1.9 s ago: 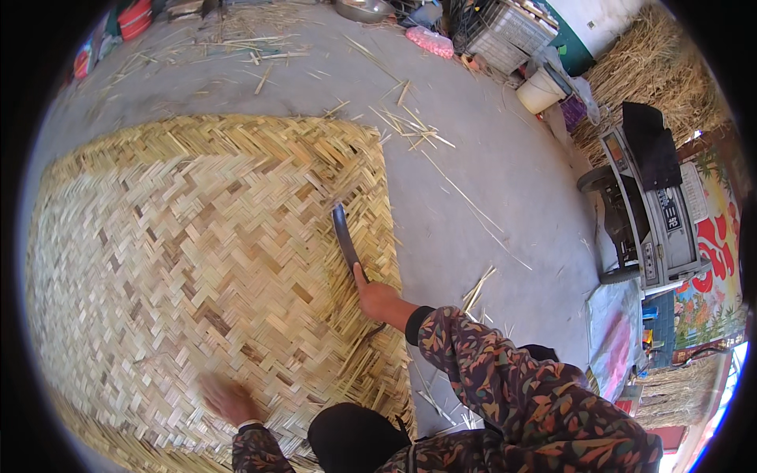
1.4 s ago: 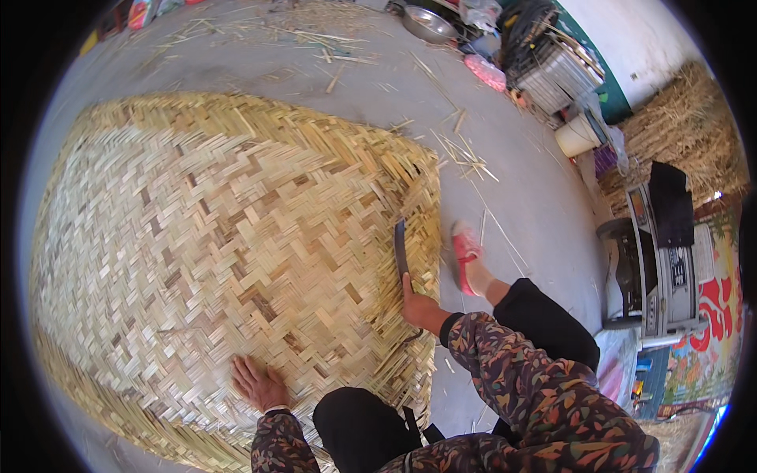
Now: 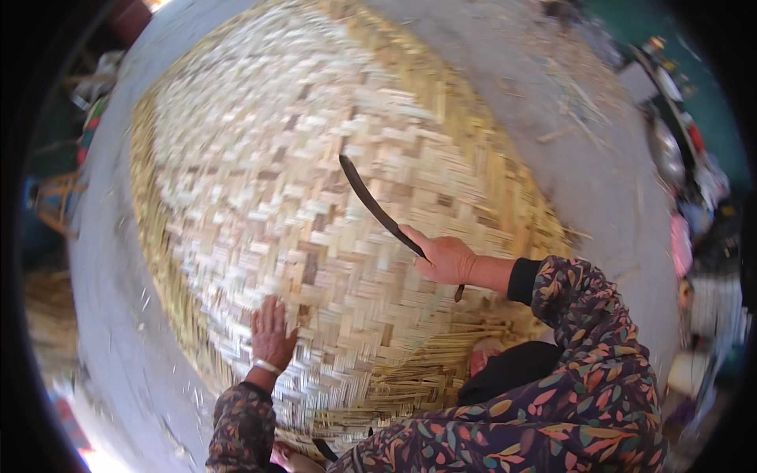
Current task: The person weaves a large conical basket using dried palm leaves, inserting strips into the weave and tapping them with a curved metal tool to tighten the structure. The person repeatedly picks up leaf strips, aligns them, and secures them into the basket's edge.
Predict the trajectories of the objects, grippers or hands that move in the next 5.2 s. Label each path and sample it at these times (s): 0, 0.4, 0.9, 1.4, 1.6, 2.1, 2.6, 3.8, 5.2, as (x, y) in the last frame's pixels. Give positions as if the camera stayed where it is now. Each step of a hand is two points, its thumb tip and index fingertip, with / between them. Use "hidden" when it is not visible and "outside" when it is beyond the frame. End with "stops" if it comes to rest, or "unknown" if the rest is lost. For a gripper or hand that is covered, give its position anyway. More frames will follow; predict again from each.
curved metal weaving tool: (388, 222) (313, 231) (318, 213) (316, 327) (312, 417) (331, 394) (344, 382) (308, 409) (326, 417)
left hand: (297, 332)/(280, 302) (336, 340)/(306, 309) (333, 326)/(310, 297) (234, 410)/(231, 407) (280, 423)/(285, 424) (297, 419)/(292, 422) (296, 418)/(291, 419) (280, 421)/(279, 413) (300, 401)/(301, 399)
right hand: (424, 263)/(407, 227) (360, 247)/(331, 224) (360, 231)/(330, 210) (381, 331)/(330, 322) (368, 417)/(327, 409) (371, 388)/(342, 388) (375, 371)/(351, 384) (355, 422)/(324, 406) (360, 427)/(343, 409)

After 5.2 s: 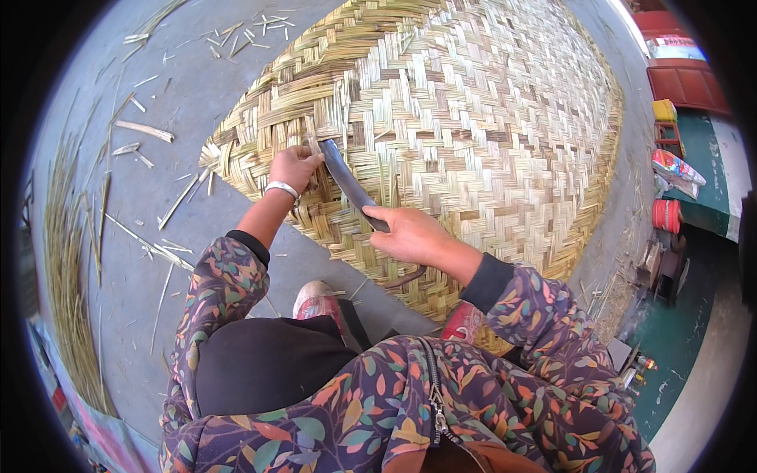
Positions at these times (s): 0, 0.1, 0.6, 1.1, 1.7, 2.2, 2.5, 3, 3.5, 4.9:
curved metal weaving tool: (356, 194) (353, 194) (355, 195) (343, 188) (340, 181) (340, 179) (342, 180) (410, 187) (373, 212) (417, 225)
left hand: (323, 157)/(314, 159) (320, 157)/(311, 158) (319, 157)/(309, 163) (321, 144)/(314, 165) (315, 149)/(306, 161) (321, 146)/(315, 156) (321, 164)/(301, 172) (329, 163)/(328, 156) (333, 180)/(328, 184) (330, 170)/(316, 179)
right hand: (376, 239)/(369, 211) (371, 240)/(368, 213) (374, 239)/(373, 221) (351, 233)/(352, 212) (350, 233)/(348, 200) (350, 232)/(348, 204) (355, 232)/(352, 209) (441, 254)/(425, 214) (404, 261)/(383, 225) (448, 273)/(434, 238)

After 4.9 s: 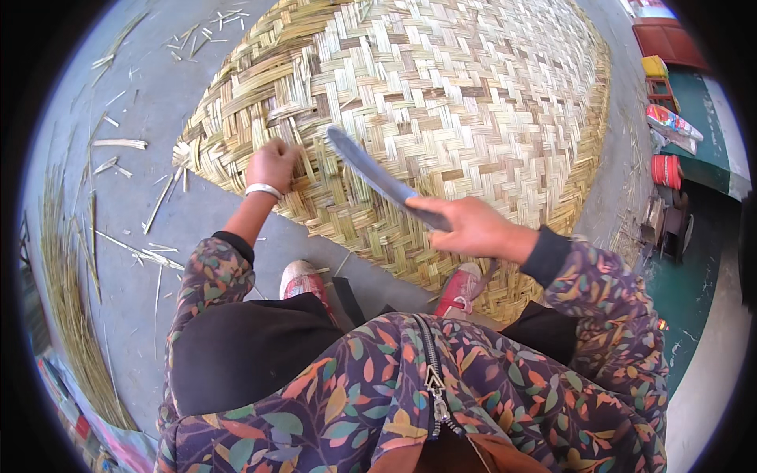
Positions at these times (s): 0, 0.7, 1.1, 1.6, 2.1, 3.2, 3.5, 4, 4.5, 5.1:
curved metal weaving tool: (392, 189) (412, 181) (387, 218) (377, 219) (383, 218) (375, 198) (376, 196) (416, 216) (384, 203) (383, 195)
left hand: (300, 148)/(288, 159) (353, 170)/(346, 161) (360, 170)/(354, 175) (358, 172)/(348, 176) (348, 172)/(349, 174) (354, 169)/(348, 183) (350, 158)/(346, 177) (357, 176)/(338, 180) (351, 169)/(345, 180) (348, 174)/(336, 181)
right hand: (431, 236)/(412, 202) (445, 240)/(423, 200) (435, 271)/(406, 233) (424, 272)/(395, 232) (427, 265)/(400, 234) (392, 241)/(385, 208) (392, 240)/(385, 205) (445, 266)/(434, 233) (411, 251)/(399, 220) (407, 241)/(398, 210)

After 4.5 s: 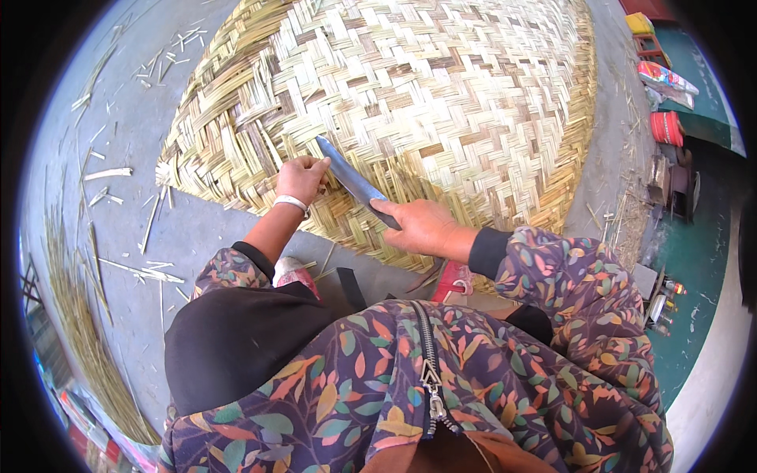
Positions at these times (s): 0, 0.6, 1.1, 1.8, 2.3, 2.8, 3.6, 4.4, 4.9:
curved metal weaving tool: (361, 189) (359, 181) (405, 157) (380, 206) (380, 198) (362, 191) (361, 191) (424, 188) (408, 188)
left hand: (326, 161)/(323, 173) (324, 166)/(314, 175) (320, 155)/(318, 154) (332, 170)/(330, 180) (331, 166)/(327, 182) (328, 153)/(323, 176) (328, 158)/(326, 175) (335, 160)/(326, 171) (362, 174)/(353, 183)
right hand: (394, 235)/(380, 205) (390, 225)/(378, 194) (442, 212)/(423, 176) (417, 241)/(395, 219) (414, 234)/(397, 211) (382, 230)/(368, 197) (382, 230)/(367, 197) (465, 239)/(442, 204) (450, 236)/(423, 204)

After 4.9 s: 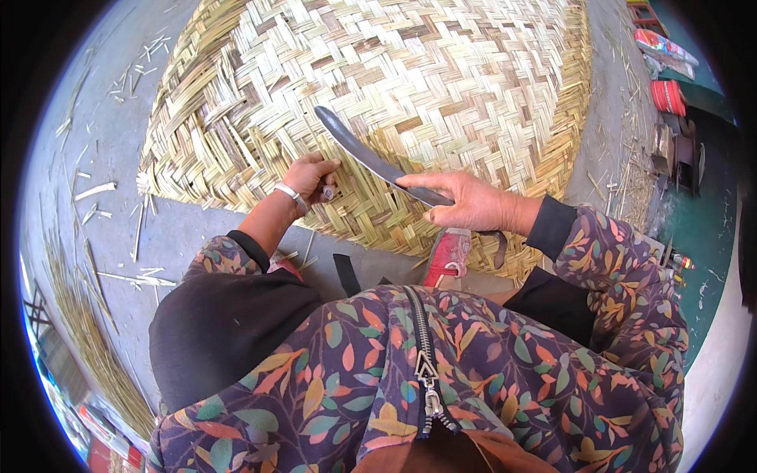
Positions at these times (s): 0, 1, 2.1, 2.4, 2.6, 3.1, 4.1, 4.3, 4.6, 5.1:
curved metal weaving tool: (381, 168) (367, 183) (364, 182) (365, 179) (364, 180) (365, 181) (373, 201) (344, 185) (278, 162) (265, 165)
left hand: (338, 157)/(330, 168) (321, 156)/(320, 178) (330, 157)/(321, 176) (325, 158)/(326, 175) (326, 156)/(322, 172) (327, 156)/(324, 177) (321, 236)/(305, 240) (301, 230)/(287, 236) (239, 211)/(228, 220) (210, 187)/(196, 202)
right hand: (430, 216)/(400, 183) (403, 225)/(386, 195) (396, 226)/(373, 191) (399, 224)/(375, 191) (398, 224)/(375, 191) (398, 224)/(376, 191) (425, 181)/(395, 193) (393, 156)/(365, 175) (325, 131)/(298, 151) (320, 153)/(290, 159)

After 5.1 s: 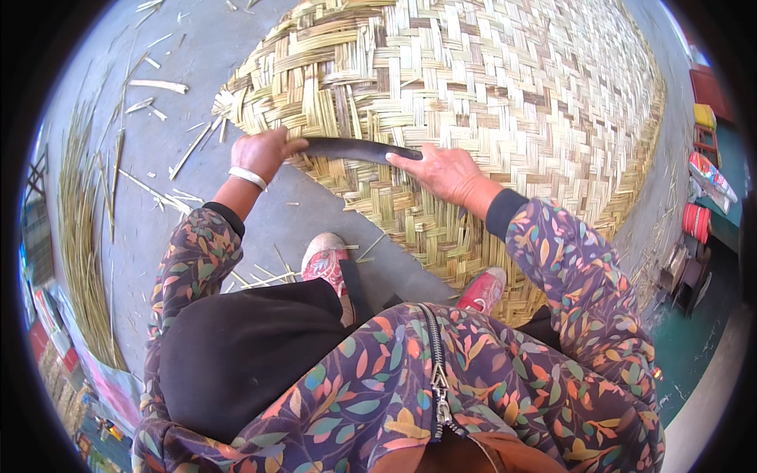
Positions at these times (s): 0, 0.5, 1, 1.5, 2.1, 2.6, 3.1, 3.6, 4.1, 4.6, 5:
curved metal weaving tool: (364, 150) (349, 154) (330, 121) (320, 89) (275, 107) (357, 100) (399, 147) (410, 126) stops
short wide dried leaf strip: (159, 84) (159, 84) (159, 84) (159, 84) (159, 84) (159, 84) (175, 69) (270, 102) (382, 158) (387, 162) (390, 165)
left hand: (295, 142)/(272, 149) (251, 188)/(266, 204) (300, 183)/(293, 171) (324, 181)/(316, 154) (323, 178)/(321, 153) (216, 98)/(212, 104) (189, 89)/(186, 95) (282, 146)/(289, 145) (350, 199)/(358, 211) (352, 202)/(361, 213) (366, 207)/(368, 211)
right hand: (422, 166)/(392, 157) (386, 184)/(358, 153) (375, 182)/(359, 147) (366, 153)/(355, 116) (336, 155)/(316, 121) (388, 160)/(386, 122) (411, 200)/(420, 166) (417, 171)/(430, 137) (398, 122)/(391, 130) (400, 136)/(397, 143) (393, 135)/(398, 140)

